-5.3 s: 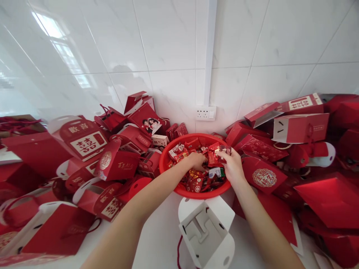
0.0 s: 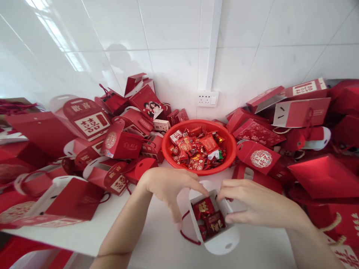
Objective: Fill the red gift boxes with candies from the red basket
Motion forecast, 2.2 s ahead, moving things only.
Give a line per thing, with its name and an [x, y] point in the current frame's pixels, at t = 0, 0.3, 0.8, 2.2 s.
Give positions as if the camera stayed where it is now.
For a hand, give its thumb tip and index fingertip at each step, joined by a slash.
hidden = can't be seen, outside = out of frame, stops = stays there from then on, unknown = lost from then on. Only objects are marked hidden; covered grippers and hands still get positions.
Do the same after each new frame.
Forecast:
red gift box with white lining and cord handle: [210, 218] [212, 220] [206, 215] [201, 207]
left hand: [186, 232]/[210, 201] [205, 216]/[207, 205] [200, 208]/[203, 202] [197, 223]/[200, 198]
right hand: [227, 220]/[222, 209] [231, 249]/[211, 211] [219, 224]/[217, 221] [227, 211]/[223, 198]

